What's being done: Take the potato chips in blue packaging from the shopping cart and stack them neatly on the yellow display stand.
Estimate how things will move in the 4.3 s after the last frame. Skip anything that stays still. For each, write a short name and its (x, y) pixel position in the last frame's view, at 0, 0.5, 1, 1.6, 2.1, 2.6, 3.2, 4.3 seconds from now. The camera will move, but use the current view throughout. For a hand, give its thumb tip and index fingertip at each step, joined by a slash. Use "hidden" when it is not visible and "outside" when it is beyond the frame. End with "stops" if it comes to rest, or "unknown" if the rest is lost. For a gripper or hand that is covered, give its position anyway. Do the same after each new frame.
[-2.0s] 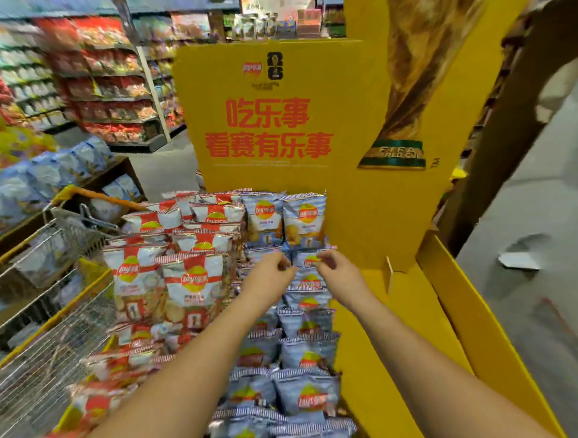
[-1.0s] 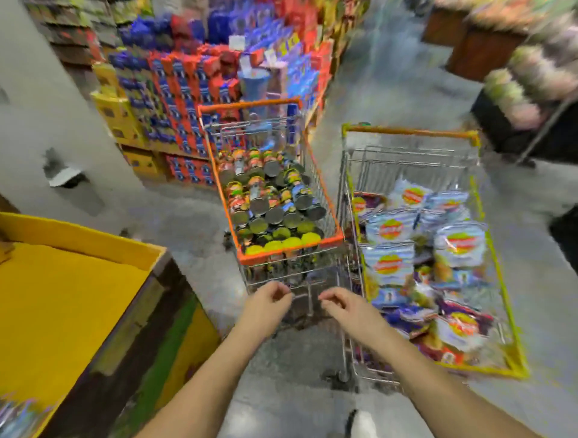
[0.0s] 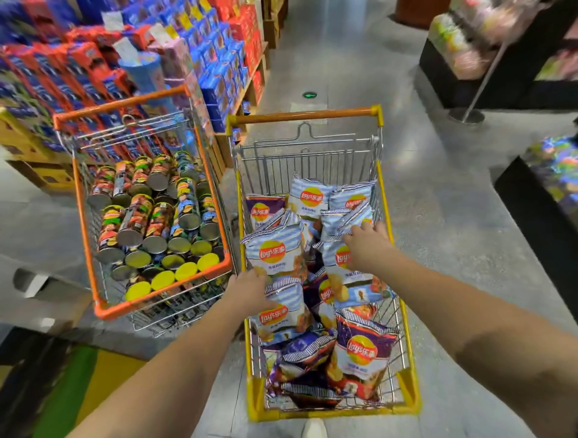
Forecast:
blue Lay's chip bag: (279, 312) (283, 319) (263, 288) outside outside outside outside outside
blue Lay's chip bag: (349, 265) (353, 274) (332, 264) outside outside outside outside outside
left hand: (278, 302)/(265, 277) (271, 320)/(264, 293) (243, 290)/(234, 261) outside unknown
right hand: (346, 260)/(344, 233) (344, 259)/(346, 229) (327, 258)/(322, 236) outside outside outside outside outside

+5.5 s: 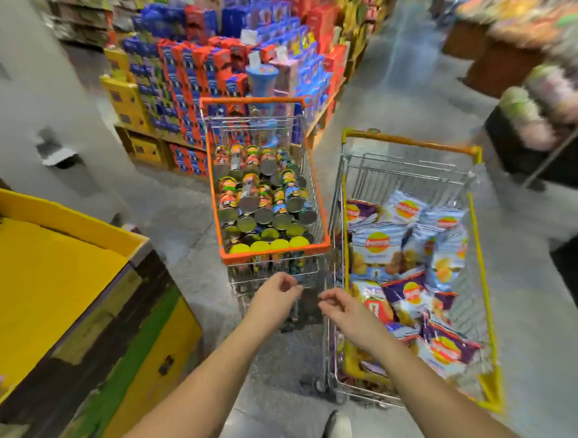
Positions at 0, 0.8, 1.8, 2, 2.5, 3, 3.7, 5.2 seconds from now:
blue Lay's chip bag: (377, 248) (398, 242) (355, 198) (260, 193) outside outside outside outside
blue Lay's chip bag: (449, 257) (449, 257) (411, 207) (329, 205) (25, 296) outside outside outside
left hand: (301, 284)/(297, 284) (395, 238)/(378, 219) (352, 189)/(340, 166) (257, 187)/(242, 165) outside outside outside outside
right hand: (319, 304)/(316, 300) (474, 235)/(455, 218) (414, 190)/(417, 179) (322, 188)/(320, 168) outside outside outside (16, 354)/(23, 350)

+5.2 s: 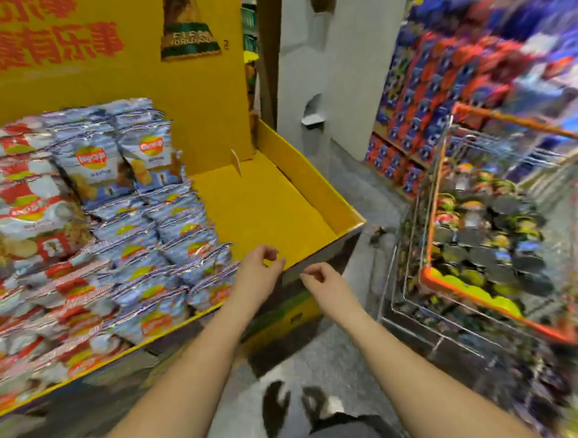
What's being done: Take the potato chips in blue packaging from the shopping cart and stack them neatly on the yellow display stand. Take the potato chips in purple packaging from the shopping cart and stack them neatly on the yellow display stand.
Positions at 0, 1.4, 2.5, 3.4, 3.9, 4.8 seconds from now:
blue Lay's chip bag: hidden outside outside (140, 231) (108, 169) (104, 180)
blue Lay's chip bag: hidden outside outside (216, 220) (167, 158) (154, 168)
left hand: (283, 258)/(278, 256) outside outside (111, 227)/(99, 212) (82, 156)/(74, 145) (70, 164)/(54, 149)
right hand: (303, 274)/(304, 273) outside outside (217, 209)/(216, 189) (169, 142)/(162, 134) (154, 143)/(141, 124)

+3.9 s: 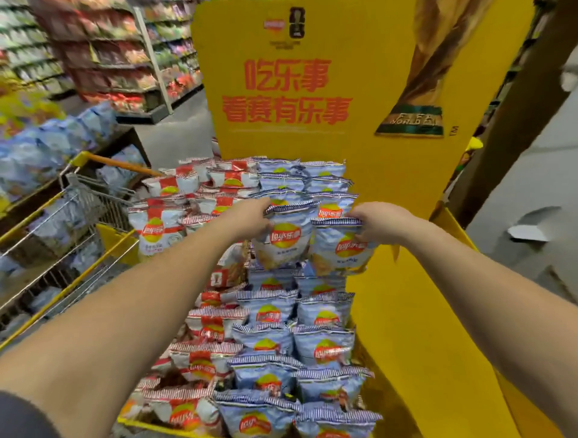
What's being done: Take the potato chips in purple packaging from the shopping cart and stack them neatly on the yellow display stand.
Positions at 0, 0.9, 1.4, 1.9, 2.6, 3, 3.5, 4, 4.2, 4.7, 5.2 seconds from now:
blue Lay's chip bag: (284, 235) (273, 234) (270, 218) stops
blue Lay's chip bag: (341, 246) (319, 236) (322, 220) stops
blue Lay's chip bag: hidden hidden hidden hidden hidden hidden hidden hidden hidden outside (322, 375)
blue Lay's chip bag: hidden hidden hidden hidden hidden hidden hidden hidden hidden outside (418, 417)
left hand: (272, 223)/(270, 208) (257, 214)/(252, 198) (297, 292)/(288, 283) outside unknown
right hand: (353, 235)/(349, 221) (331, 216)/(328, 194) (335, 304)/(340, 294) outside unknown

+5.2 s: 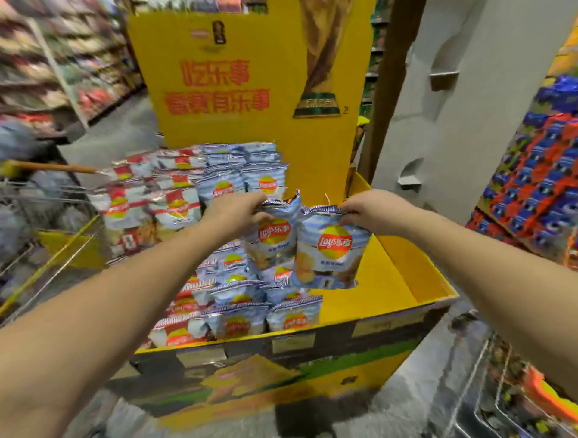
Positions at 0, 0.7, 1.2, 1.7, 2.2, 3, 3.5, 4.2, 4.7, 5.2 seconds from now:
blue Lay's chip bag: (274, 235) (226, 210) (221, 222) (226, 217) (226, 210) stops
blue Lay's chip bag: (331, 248) (274, 205) (264, 218) stops
left hand: (273, 214)/(261, 207) (225, 188)/(216, 187) (223, 190)/(215, 184) (232, 184)/(227, 178) (292, 274)/(291, 274) outside outside outside outside outside
right hand: (336, 218)/(338, 216) (273, 179)/(275, 181) (262, 188)/(264, 190) (270, 175)/(274, 169) (316, 282)/(316, 281) outside outside outside unknown

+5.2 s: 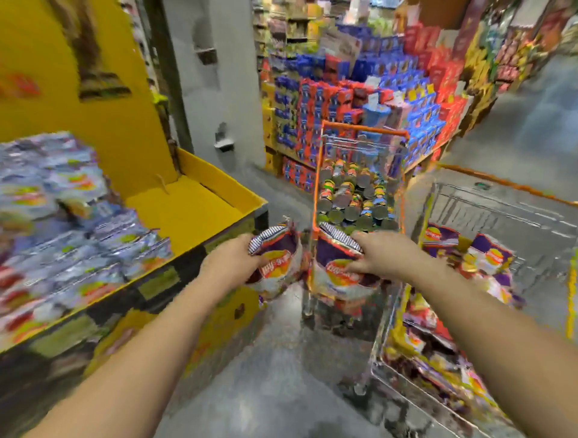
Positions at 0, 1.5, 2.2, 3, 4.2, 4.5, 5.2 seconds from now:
purple Lay's chip bag: (275, 262) outside outside outside outside outside hidden
purple Lay's chip bag: (341, 269) outside outside outside outside outside hidden
left hand: (271, 256)/(256, 247) outside outside outside outside (97, 246)/(98, 250) (399, 311)/(397, 314)
right hand: (341, 267)/(350, 242) outside outside outside outside (126, 263)/(124, 265) (426, 347)/(423, 345)

